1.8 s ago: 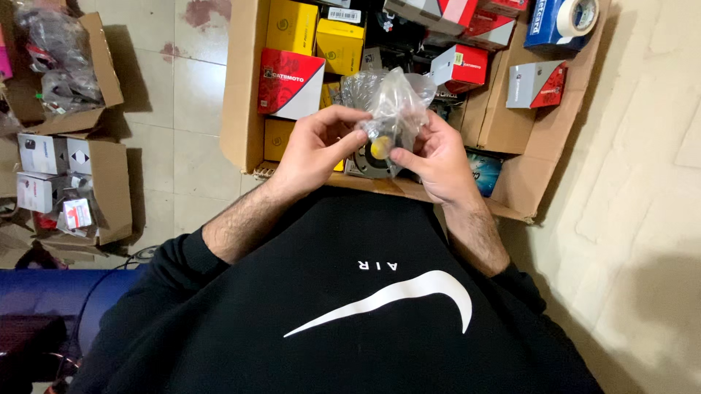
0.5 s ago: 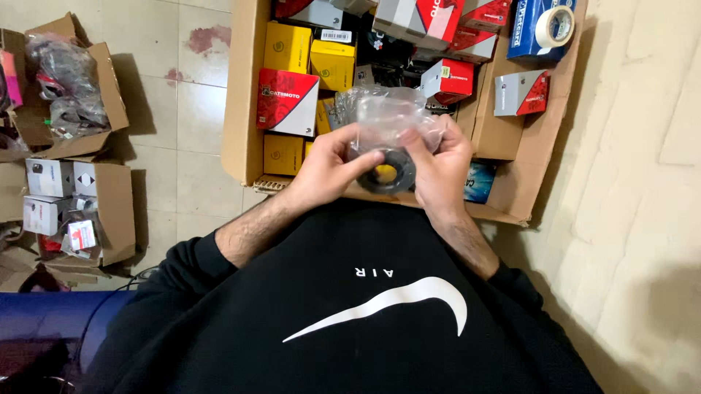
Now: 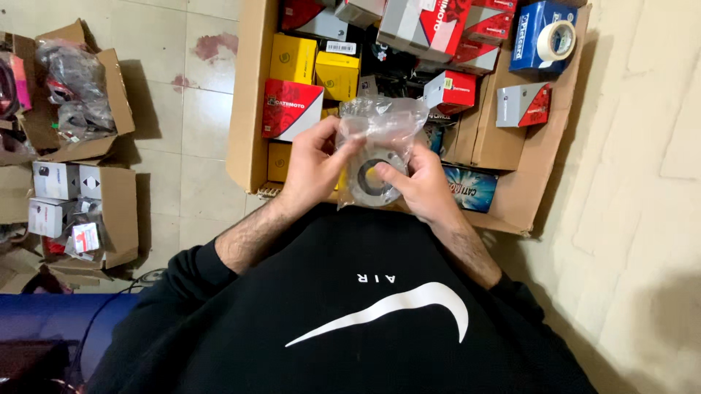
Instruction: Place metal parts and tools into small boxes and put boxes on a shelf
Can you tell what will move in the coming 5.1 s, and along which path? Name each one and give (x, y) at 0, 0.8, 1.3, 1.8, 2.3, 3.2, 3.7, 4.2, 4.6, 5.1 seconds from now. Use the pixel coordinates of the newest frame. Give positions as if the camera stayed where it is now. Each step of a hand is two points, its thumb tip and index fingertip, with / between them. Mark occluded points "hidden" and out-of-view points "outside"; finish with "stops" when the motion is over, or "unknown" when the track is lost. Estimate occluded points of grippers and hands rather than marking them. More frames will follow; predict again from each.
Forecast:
round metal ring part in clear wrap: (376, 176) (386, 171) (382, 167) (378, 164) (373, 153) (391, 189) (426, 147) (441, 150) (406, 202) (410, 147)
clear plastic bag: (378, 112) (378, 112) (378, 112) (378, 112) (378, 112) (378, 112) (378, 112) (400, 114) (408, 125) (384, 106)
left hand: (366, 137)/(355, 138) (374, 146)/(353, 98) (374, 166)/(375, 160) (380, 185)/(371, 153) (365, 149)/(373, 155) (373, 192)/(381, 184) (402, 146)/(402, 137) (349, 116)/(359, 113) (375, 133)/(364, 127) (377, 151)/(379, 151)
right hand: (376, 163)/(380, 136) (386, 154)/(389, 131) (405, 148)/(388, 144) (376, 164)/(389, 136) (400, 153)/(374, 143) (394, 209)/(401, 152) (442, 131)/(428, 120) (456, 136)/(450, 136) (414, 198)/(384, 164) (427, 150)/(419, 119)

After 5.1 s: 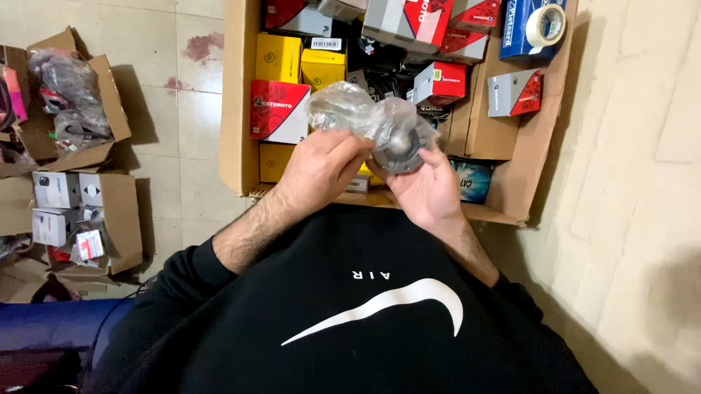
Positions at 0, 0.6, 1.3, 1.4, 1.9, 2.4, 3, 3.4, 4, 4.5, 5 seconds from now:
round metal ring part in clear wrap: (400, 144) (394, 130) (396, 109) (380, 115) (384, 114) (383, 135) (371, 143) (356, 148) (351, 169) (343, 155) (347, 149)
clear plastic bag: (356, 113) (378, 108) (391, 117) (376, 114) (388, 127) (392, 146) (384, 151) (375, 139) (363, 163) (375, 119) (372, 109)
left hand: (366, 151)/(367, 151) (374, 158)/(370, 159) (385, 176)/(387, 173) (394, 176)/(397, 171) (389, 175)/(382, 164) (366, 154)/(358, 141) (369, 143)/(366, 143) (374, 157)/(366, 138) (366, 189)/(369, 160) (363, 170)/(356, 142) (363, 156)/(354, 135)
right hand: (417, 147)/(408, 115) (409, 145)/(407, 112) (409, 137)/(397, 114) (391, 136)/(385, 120) (409, 123)/(388, 113) (407, 142)/(392, 114) (401, 144)/(380, 126) (446, 148)/(444, 136) (380, 156)/(382, 147) (363, 170)/(366, 156) (365, 162)/(369, 145)

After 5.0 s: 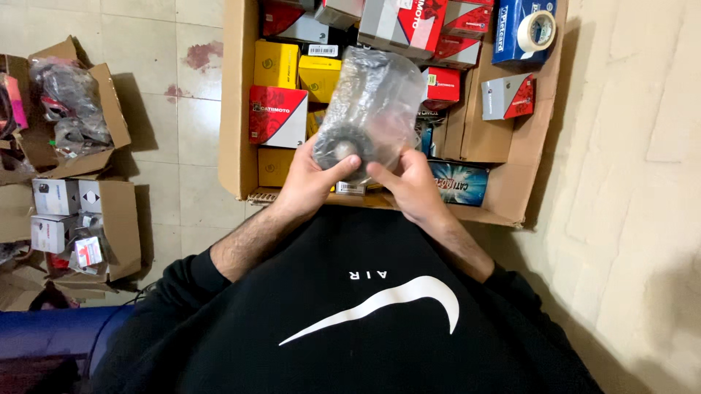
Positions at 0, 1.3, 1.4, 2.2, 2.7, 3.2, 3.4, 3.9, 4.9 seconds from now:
round metal ring part in clear wrap: (345, 152) (358, 159) (358, 155) (385, 164) (443, 178) (440, 171) (439, 182) (406, 184) (398, 187)
clear plastic bag: (369, 113) (360, 159) (360, 153) (387, 164) (443, 178) (440, 171) (439, 182) (403, 186) (398, 188)
small flat red and grey Catimoto box: (394, 131) (394, 131) (394, 131) (394, 131) (406, 129) (416, 130) (420, 135) (396, 155) (374, 170)
left hand: (361, 158)/(352, 138) (353, 151)/(340, 129) (348, 147)/(336, 131) (365, 162)/(367, 165) (370, 170)/(376, 152) (388, 134)/(390, 133) (379, 149)/(386, 145) (373, 204)/(375, 179) (361, 161)/(360, 156)
right hand: (363, 164)/(367, 148) (384, 163)/(360, 145) (357, 169)/(359, 144) (378, 161)/(380, 137) (431, 173)/(437, 162) (432, 164)/(433, 153) (425, 183)/(428, 177) (399, 183)/(397, 177) (394, 175)/(386, 168)

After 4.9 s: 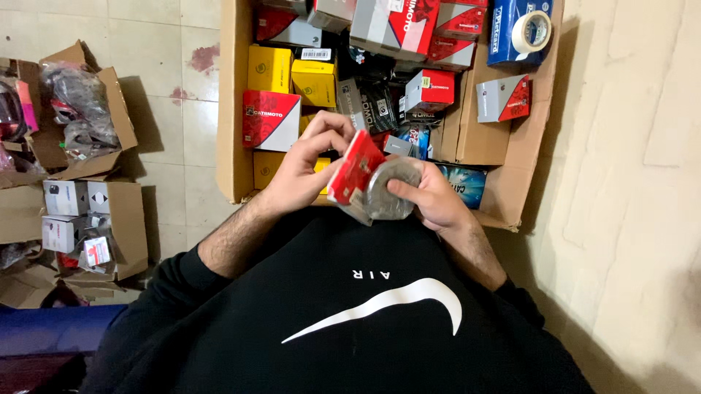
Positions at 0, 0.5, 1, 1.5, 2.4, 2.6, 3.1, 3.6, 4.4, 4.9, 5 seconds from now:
round metal ring part in clear wrap: (392, 189) (393, 200) (393, 205) (407, 184) (396, 156) (389, 162) (371, 184) (374, 182) (394, 159) (387, 160) (386, 159)
clear plastic bag: (392, 190) (392, 202) (392, 207) (407, 184) (395, 159) (389, 164) (371, 184) (374, 182) (394, 162) (389, 160) (388, 159)
small flat red and grey Catimoto box: (355, 175) (358, 189) (357, 198) (363, 175) (356, 179) (356, 182) (356, 167) (357, 164) (357, 181) (339, 188) (339, 191)
left hand: (353, 164)/(352, 159) (350, 204)/(365, 158) (341, 227)/(366, 167) (379, 217)/(371, 145) (375, 197)/(367, 135) (372, 205)/(366, 137) (376, 206)/(372, 138) (369, 203)/(367, 135) (375, 198)/(363, 134) (346, 200)/(351, 178) (339, 191)/(355, 156)
right hand: (388, 178)/(381, 170) (384, 202)/(377, 197) (382, 209)/(378, 200) (392, 186)/(388, 177) (415, 155)/(411, 150) (406, 162)/(393, 154) (384, 180)/(374, 179) (385, 180)/(378, 175) (391, 153)/(408, 128) (374, 169)/(396, 130) (376, 165)/(397, 126)

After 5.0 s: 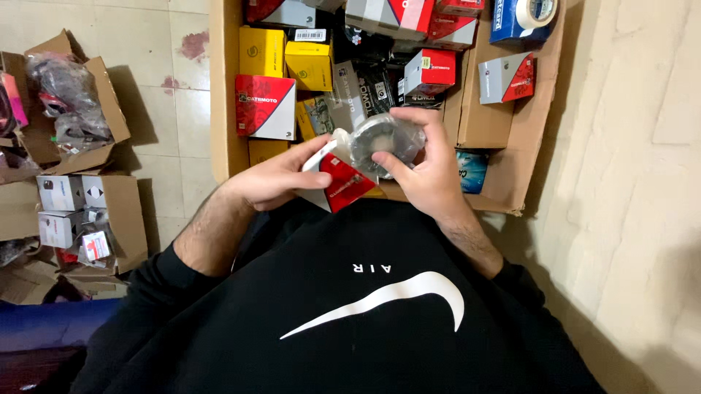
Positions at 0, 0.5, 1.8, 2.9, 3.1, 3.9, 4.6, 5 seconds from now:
round metal ring part in clear wrap: (384, 144) (368, 150) hidden hidden hidden hidden hidden hidden
clear plastic bag: (387, 144) (371, 149) hidden hidden hidden hidden hidden hidden
small flat red and grey Catimoto box: (336, 178) (351, 187) (350, 189) (350, 185) (347, 185) (345, 185) (346, 164) (322, 148)
left hand: (336, 179)/(352, 142) (320, 148)/(384, 164) (330, 154)/(365, 159) (329, 145)/(353, 153) (332, 155)/(337, 152) (337, 164)/(340, 160) (322, 145)/(327, 132) (281, 126)/(300, 104)
right hand: (374, 150)/(396, 109) (371, 153)/(374, 126) (379, 196)/(381, 189) (367, 165)/(366, 159) (361, 162)/(358, 156) (355, 172)/(358, 158) (352, 187)/(362, 117) (327, 168)/(311, 166)

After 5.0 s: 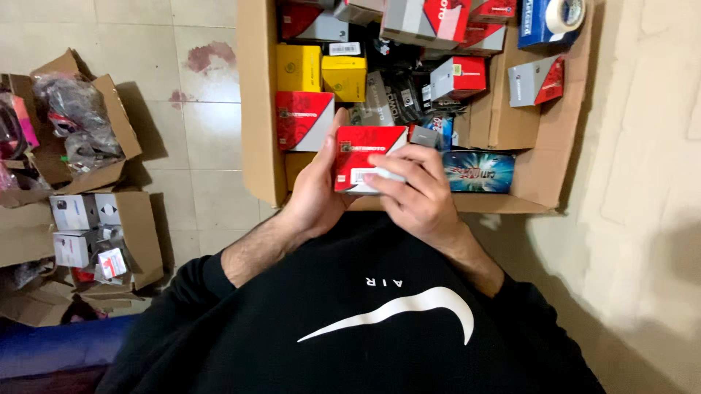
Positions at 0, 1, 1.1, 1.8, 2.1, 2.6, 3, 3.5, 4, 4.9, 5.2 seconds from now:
small flat red and grey Catimoto box: (369, 160) (323, 193) (321, 202) (277, 267) (202, 244) (44, 215) outside outside outside outside hidden
left hand: (330, 140)/(340, 117) (265, 175)/(304, 148) (262, 191)/(303, 161) (228, 305)/(247, 245) (162, 237)/(184, 209) (13, 203)/(37, 186) outside outside outside outside unknown
right hand: (375, 179)/(363, 178) (336, 217)/(367, 139) (336, 223)/(360, 144) (281, 262)/(285, 207) (187, 255)/(198, 210) (8, 244)/(17, 183) outside outside outside outside unknown

